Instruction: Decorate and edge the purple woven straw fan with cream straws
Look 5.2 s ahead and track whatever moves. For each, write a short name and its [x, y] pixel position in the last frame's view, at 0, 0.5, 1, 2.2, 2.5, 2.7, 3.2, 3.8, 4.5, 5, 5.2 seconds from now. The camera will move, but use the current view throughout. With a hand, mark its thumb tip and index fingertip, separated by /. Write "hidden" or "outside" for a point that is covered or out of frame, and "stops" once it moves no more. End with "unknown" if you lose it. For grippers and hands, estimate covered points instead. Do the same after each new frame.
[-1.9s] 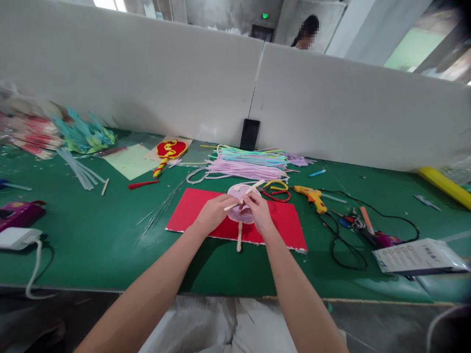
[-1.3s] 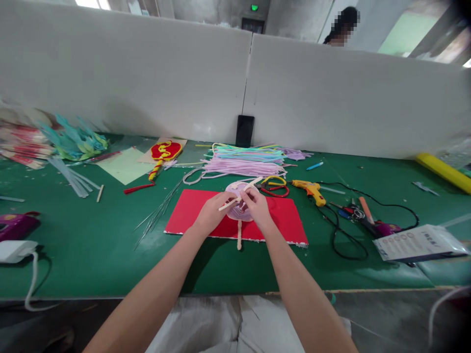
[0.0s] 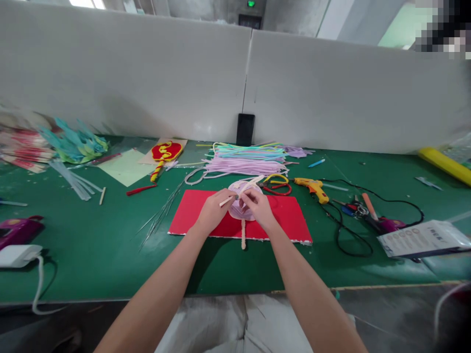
left hand: [235, 199]/[238, 199] [234, 200]/[239, 199] [235, 199]/[236, 201] [239, 205]/[239, 206] [241, 203]/[238, 201] [240, 205]/[242, 203] [238, 208]/[244, 210] [242, 205]/[245, 207] [240, 201]/[239, 199] [235, 196]/[232, 195] [235, 195]/[234, 197]

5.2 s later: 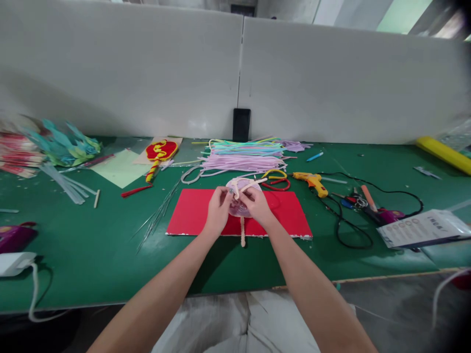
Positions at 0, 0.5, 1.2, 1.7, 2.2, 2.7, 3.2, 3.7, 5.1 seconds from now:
cream fuzzy straw: [243, 188] [245, 188] [245, 187] [246, 187] [243, 187] [241, 185] [240, 189] [244, 188] [232, 157]
left hand: [232, 193]/[232, 195] [236, 200]/[237, 201] [237, 196]/[236, 202] [236, 197]/[237, 201] [233, 194]/[233, 192] [232, 194]/[230, 193] [230, 191]/[231, 192] [234, 197]/[234, 200] [233, 152]/[236, 152]
right hand: [237, 193]/[237, 197] [239, 193]/[241, 199] [240, 190]/[240, 197] [239, 191]/[239, 196] [236, 195]/[236, 198] [236, 196]/[236, 198] [235, 197]/[234, 198] [238, 192]/[238, 197] [236, 151]/[235, 155]

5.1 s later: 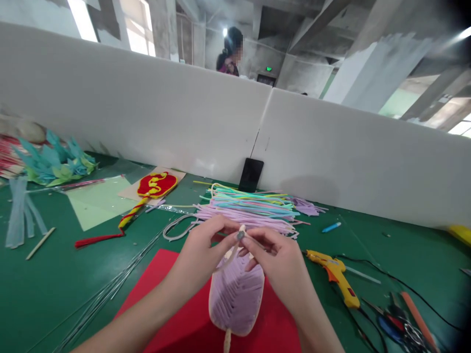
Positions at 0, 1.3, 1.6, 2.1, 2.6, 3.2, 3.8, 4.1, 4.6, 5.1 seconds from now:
cream fuzzy straw: [237, 243] [232, 269] [236, 270] [241, 237] [241, 239] [234, 264] [240, 235] [239, 231] [238, 230] [239, 234]
left hand: [239, 236]/[244, 235] [230, 251]/[237, 257] [240, 245]/[242, 247] [236, 241]/[239, 245] [236, 240]/[241, 246] [237, 245]/[239, 247] [234, 239]/[243, 245] [233, 239]/[238, 250] [234, 239]/[241, 245] [232, 242]/[240, 252]
right hand: [244, 238]/[241, 241] [249, 249]/[243, 252] [251, 241]/[247, 244] [245, 240]/[242, 234] [246, 235]/[244, 236] [244, 239]/[241, 241] [247, 241]/[247, 245] stops

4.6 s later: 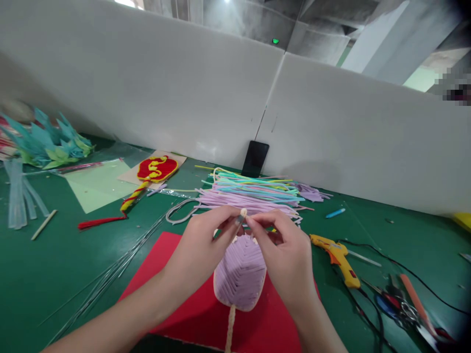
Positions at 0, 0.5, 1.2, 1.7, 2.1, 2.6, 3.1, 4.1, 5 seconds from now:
cream fuzzy straw: [244, 213] [245, 217] [241, 253] [237, 246] [237, 239] [258, 252] [269, 263] [267, 255] [260, 257]
left hand: [239, 222]/[246, 228] [237, 225]/[245, 235] [238, 223]/[247, 229] [242, 226]/[247, 230] [236, 218]/[242, 221] [235, 219]/[240, 222] [233, 229]/[236, 236] [240, 224]/[244, 223] [236, 227]/[245, 221]
right hand: [254, 222]/[249, 226] [254, 223]/[251, 225] [254, 218]/[253, 221] [251, 219]/[252, 224] [241, 226]/[245, 217] [245, 222]/[245, 219] [243, 227]/[242, 235] [250, 218]/[249, 227] [248, 219]/[248, 230]

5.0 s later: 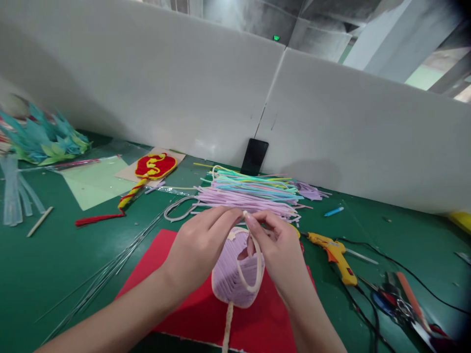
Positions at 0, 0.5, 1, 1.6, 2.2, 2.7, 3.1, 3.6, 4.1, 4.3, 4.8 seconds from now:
cream fuzzy straw: [258, 255] [264, 257] [256, 253] [249, 226] [249, 252] [250, 252] [256, 252] [254, 227] [251, 222] [252, 239] [249, 220]
left hand: [234, 225]/[243, 219] [232, 226]/[245, 223] [237, 222]/[242, 220] [231, 224]/[238, 224] [238, 241]/[249, 245] [243, 227]/[247, 234] [245, 230]/[249, 240] [244, 223]/[250, 230] [239, 217]/[243, 230] [240, 217]/[244, 227] [236, 224]/[239, 231]
right hand: [246, 217]/[246, 227] [249, 218]/[248, 231] [249, 219]/[246, 228] [246, 227]/[242, 231] [256, 215]/[264, 236] [250, 217]/[251, 221] [249, 218]/[251, 223] [257, 210]/[257, 218] [250, 214]/[251, 217] [248, 217]/[250, 216] [250, 224]/[247, 225]

